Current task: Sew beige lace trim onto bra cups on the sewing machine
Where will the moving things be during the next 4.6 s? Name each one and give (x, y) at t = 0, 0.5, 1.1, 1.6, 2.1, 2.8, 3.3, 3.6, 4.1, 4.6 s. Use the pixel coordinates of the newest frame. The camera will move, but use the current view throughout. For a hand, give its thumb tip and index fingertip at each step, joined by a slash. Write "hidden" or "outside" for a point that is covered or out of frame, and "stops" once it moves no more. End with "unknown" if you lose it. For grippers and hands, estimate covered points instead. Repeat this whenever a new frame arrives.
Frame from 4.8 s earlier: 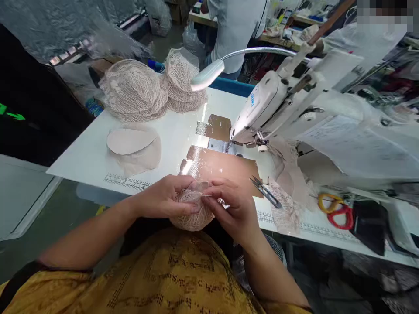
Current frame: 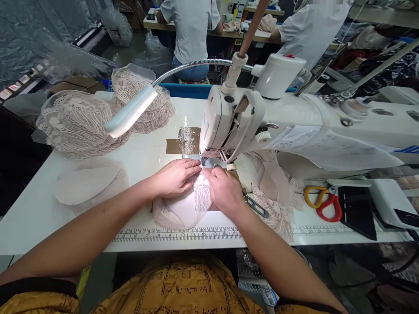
beige bra cup with lace: (185, 199) (177, 188) (171, 186) (171, 185) (171, 185) (170, 184) (173, 182) (175, 170) (171, 162) (153, 172)
left hand: (193, 182)/(202, 169) (188, 183)/(200, 179) (190, 188)/(187, 193) (193, 197)/(202, 195) (194, 197)/(203, 192) (193, 186)/(200, 180) (190, 180)/(201, 172) (189, 172)/(201, 164) (191, 167)/(199, 164) (207, 171)/(207, 166)
right hand: (211, 179)/(202, 170) (216, 179)/(206, 174) (211, 199)/(200, 193) (214, 204)/(203, 200) (217, 202)/(204, 196) (215, 197)/(205, 193) (214, 193)/(205, 191) (213, 184)/(203, 180) (212, 181)/(202, 173) (209, 181)/(200, 172)

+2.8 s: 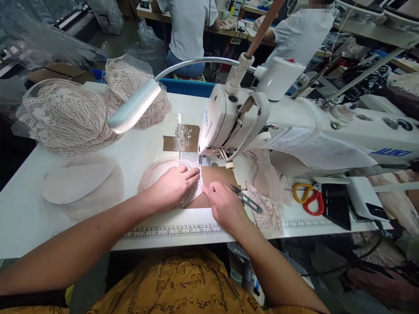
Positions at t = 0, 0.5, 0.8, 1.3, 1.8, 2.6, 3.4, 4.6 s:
beige bra cup with lace: (170, 181) (173, 179) (176, 167) (171, 157) (153, 173) stops
left hand: (191, 183)/(197, 177) (188, 178)/(198, 170) (187, 169)/(198, 162) (190, 165)/(197, 162) (207, 168)/(207, 164) (215, 154)/(201, 163) (198, 153)/(197, 157) (201, 184)/(185, 196)
right hand: (212, 194)/(202, 190) (212, 190)/(203, 188) (210, 181)/(200, 177) (209, 178)/(199, 171) stops

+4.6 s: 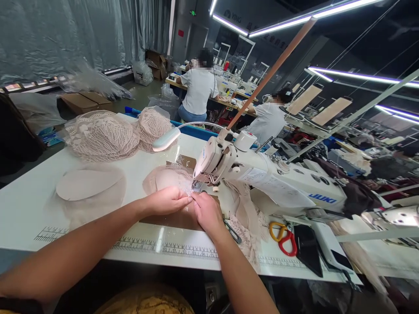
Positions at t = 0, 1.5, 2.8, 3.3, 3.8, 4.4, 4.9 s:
black thread snips: (232, 232) (232, 232) (232, 232) (243, 228) (256, 223) (195, 227) (200, 219)
left hand: (193, 202)/(178, 210) (191, 188)/(204, 181) (187, 200)/(180, 204) (184, 204)/(178, 210) (185, 205)/(181, 211) (188, 207)/(185, 212) (185, 205)/(184, 212)
right hand: (196, 202)/(189, 195) (195, 177)/(200, 182) (268, 238)/(267, 237) (229, 223)/(222, 212) (250, 224)/(253, 209) (192, 214)/(187, 210) (198, 207)/(197, 202)

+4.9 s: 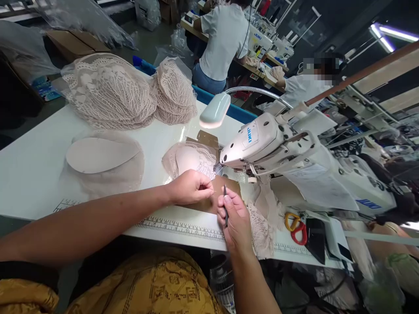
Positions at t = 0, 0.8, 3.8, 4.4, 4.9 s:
left hand: (212, 191)/(210, 198) (211, 168)/(209, 172) unknown
right hand: (226, 194)/(222, 187) (217, 171)/(215, 169) (218, 176)/(217, 171) stops

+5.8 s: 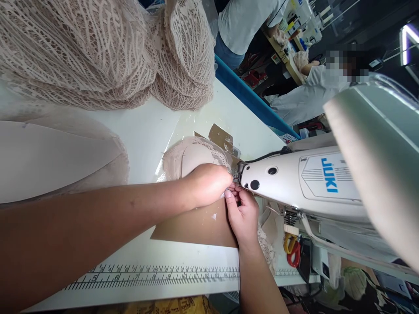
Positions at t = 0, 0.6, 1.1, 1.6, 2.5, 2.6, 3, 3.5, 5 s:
left hand: (228, 185)/(223, 198) (223, 185)/(222, 200) (227, 186)/(224, 199) (223, 187)/(222, 195) (224, 185)/(225, 185) (224, 185)/(226, 184) (228, 189)/(227, 184) (227, 196)/(223, 185) unknown
right hand: (228, 192)/(227, 186) (228, 193)/(227, 186) (229, 192)/(227, 186) (230, 188)/(227, 189) (246, 193)/(239, 189) (249, 194)/(243, 188) (252, 195)/(244, 189) (237, 204)/(225, 192) (237, 196)/(236, 199)

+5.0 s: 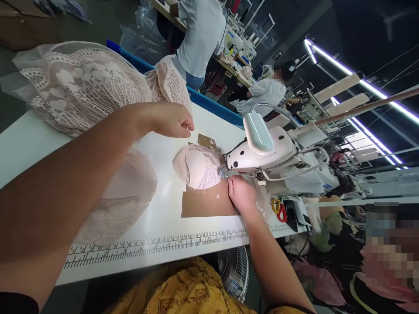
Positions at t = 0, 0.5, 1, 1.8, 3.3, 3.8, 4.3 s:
beige bra cup with lace: (198, 167) (198, 167) (198, 167) (201, 197) (214, 222) (221, 207) (203, 204)
right hand: (230, 180)/(230, 183) (157, 235)/(150, 210) (146, 244)/(136, 218) (230, 204)/(221, 204) (235, 215)/(223, 191) (240, 227)/(234, 231) (217, 235)/(211, 224)

